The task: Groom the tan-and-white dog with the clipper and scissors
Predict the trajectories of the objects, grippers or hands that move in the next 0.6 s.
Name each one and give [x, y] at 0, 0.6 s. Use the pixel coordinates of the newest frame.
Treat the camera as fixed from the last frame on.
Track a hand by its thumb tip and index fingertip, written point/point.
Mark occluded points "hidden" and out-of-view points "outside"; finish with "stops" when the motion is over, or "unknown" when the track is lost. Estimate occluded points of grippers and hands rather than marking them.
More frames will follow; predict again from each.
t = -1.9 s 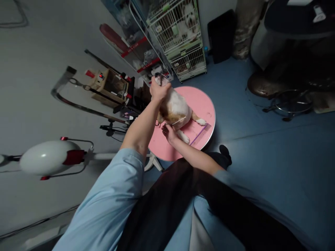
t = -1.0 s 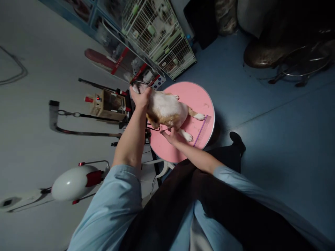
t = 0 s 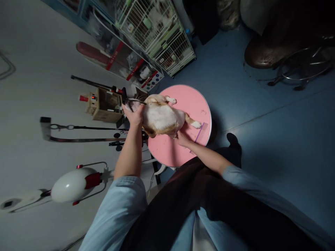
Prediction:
left hand: [142, 104]/[129, 98] [139, 117]/[122, 114]
right hand: [172, 138]/[173, 132] [178, 139]/[180, 134]

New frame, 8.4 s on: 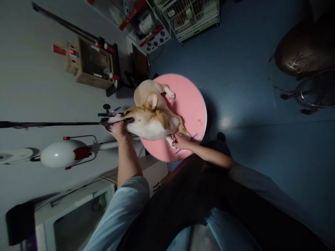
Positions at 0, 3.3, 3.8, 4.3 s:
tan-and-white dog: [153, 115] [158, 120] stops
metal grooming scissors: [173, 138] hidden [167, 136] [174, 133]
left hand: [123, 119]/[118, 119] [137, 97]/[126, 89] [134, 111]/[121, 103] [143, 112]/[131, 108]

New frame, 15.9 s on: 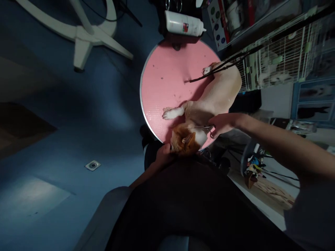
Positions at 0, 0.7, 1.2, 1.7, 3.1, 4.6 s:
tan-and-white dog: [210, 103] [209, 104] [207, 105] [211, 105] [215, 93] [207, 90]
metal grooming scissors: [206, 128] [207, 130] [208, 131] [195, 153] [210, 137] hidden
purple grooming comb: [190, 146] [190, 146] [190, 146] [190, 146] [214, 129] [218, 117]

